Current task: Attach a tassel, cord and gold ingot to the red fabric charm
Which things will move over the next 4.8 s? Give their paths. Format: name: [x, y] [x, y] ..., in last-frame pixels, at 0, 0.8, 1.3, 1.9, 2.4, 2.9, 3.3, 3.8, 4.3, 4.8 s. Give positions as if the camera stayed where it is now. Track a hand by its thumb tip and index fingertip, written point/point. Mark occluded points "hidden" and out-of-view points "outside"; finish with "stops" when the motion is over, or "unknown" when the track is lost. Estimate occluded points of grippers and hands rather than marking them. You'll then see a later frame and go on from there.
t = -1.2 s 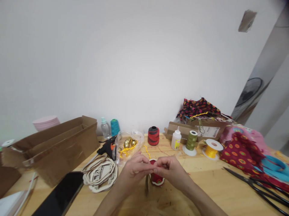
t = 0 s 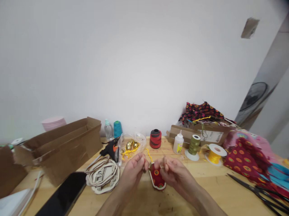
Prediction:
olive green tassel with red thread: [145, 169] [148, 172] [149, 179] [147, 177] [156, 167] hidden hidden hidden [157, 169] [157, 171]
left hand: [145, 157]/[144, 165] [145, 156]/[142, 152] [152, 160]/[151, 156] [147, 156]/[147, 153] [142, 155]/[144, 156] [156, 168]/[158, 159] [154, 168]/[154, 157] [154, 167]/[153, 154] [155, 167]/[156, 158] [157, 169]/[161, 171]
right hand: [168, 159]/[169, 170] [166, 158]/[169, 168] [152, 170]/[152, 177] [158, 169]/[154, 173] [158, 160]/[156, 166] [157, 169]/[156, 176] [158, 166]/[155, 172] [156, 167]/[153, 174] [157, 160]/[155, 170] [156, 161]/[156, 169]

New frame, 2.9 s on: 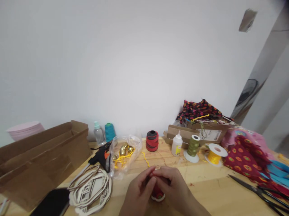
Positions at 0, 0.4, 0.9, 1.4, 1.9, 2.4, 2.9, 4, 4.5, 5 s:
olive green tassel with red thread: hidden hidden hidden [155, 179] [154, 182] [154, 185] [153, 185] [152, 194] [156, 182] [155, 183]
left hand: [154, 178]/[155, 166] [151, 178]/[151, 164] [151, 177]/[150, 160] [152, 178]/[153, 165] [155, 179]/[160, 181] [151, 180]/[154, 179] [154, 174]/[152, 191] [155, 176]/[158, 193] [157, 182]/[158, 196] [155, 185]/[158, 195]
right hand: [155, 179]/[153, 189] [155, 176]/[152, 183] [153, 177]/[151, 185] [154, 169]/[152, 180] [154, 171]/[153, 179] [152, 175]/[154, 185] [166, 157]/[166, 164] [153, 177]/[153, 190] [160, 167]/[158, 173] [161, 164]/[160, 170]

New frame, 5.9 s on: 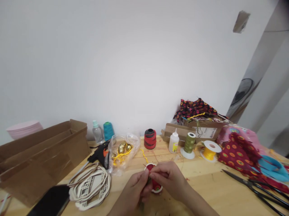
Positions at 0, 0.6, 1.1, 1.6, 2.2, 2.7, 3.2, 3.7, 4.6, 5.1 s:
olive green tassel with red thread: [145, 189] [148, 183] [150, 180] [141, 193] [142, 192] [140, 189] [140, 184] [144, 185] [143, 184] [147, 192]
left hand: [149, 169]/[151, 186] [150, 173]/[153, 186] [151, 175]/[150, 187] [150, 171]/[149, 183] [151, 170]/[156, 185] [148, 167]/[151, 179] [148, 166]/[154, 170] unknown
right hand: [150, 175]/[148, 182] [151, 173]/[150, 178] [152, 169]/[152, 173] [154, 169]/[151, 171] [152, 174]/[150, 173] [153, 175]/[144, 169] [150, 179]/[146, 168] [154, 171]/[147, 170] [155, 172]/[150, 166] [151, 169]/[152, 176]

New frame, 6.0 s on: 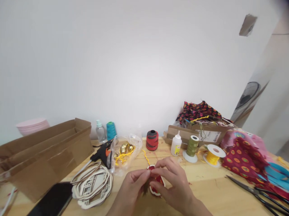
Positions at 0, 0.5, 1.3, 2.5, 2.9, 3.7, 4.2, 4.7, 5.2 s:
left hand: [151, 170]/[160, 176] [151, 170]/[158, 178] [149, 170]/[152, 174] [155, 174]/[158, 190] [155, 173]/[153, 190] [148, 170]/[146, 184] [148, 167]/[151, 177] [149, 169]/[150, 179] [154, 182]/[157, 192]
right hand: [154, 179]/[152, 173] [156, 174]/[149, 171] [161, 171]/[155, 163] [154, 172]/[152, 176] [153, 170]/[151, 172] [155, 182]/[151, 182] [156, 181]/[153, 182] [155, 181]/[155, 185] [156, 175]/[156, 179]

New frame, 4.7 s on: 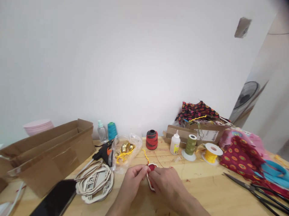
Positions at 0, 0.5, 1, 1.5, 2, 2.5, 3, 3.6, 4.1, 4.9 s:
left hand: [149, 166]/[150, 176] [153, 178]/[156, 188] [148, 169]/[150, 181] [152, 179]/[156, 188] [148, 170]/[149, 182] [152, 176]/[154, 187] [153, 175]/[151, 190] [147, 168]/[147, 181] [153, 178]/[154, 192] [149, 169]/[147, 182]
right hand: [154, 177]/[154, 181] [155, 172]/[156, 175] [154, 171]/[152, 176] [156, 173]/[156, 180] [154, 174]/[154, 182] [154, 170]/[154, 179] [152, 171]/[152, 176] [155, 178]/[151, 182] [152, 172]/[153, 178] [155, 177]/[150, 182]

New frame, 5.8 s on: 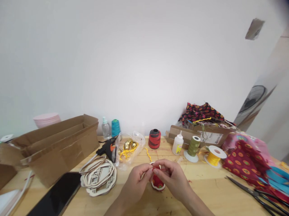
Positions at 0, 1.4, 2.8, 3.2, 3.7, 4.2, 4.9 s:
left hand: [154, 168]/[152, 181] [146, 159]/[149, 168] [154, 172]/[155, 183] [153, 172]/[158, 179] [152, 171]/[154, 181] [152, 170]/[156, 176] [155, 176]/[161, 182]
right hand: [153, 169]/[153, 168] [157, 172]/[153, 177] [159, 174]/[157, 179] [157, 167]/[155, 173] [158, 174]/[155, 180] [156, 167]/[154, 174] [159, 167]/[157, 173]

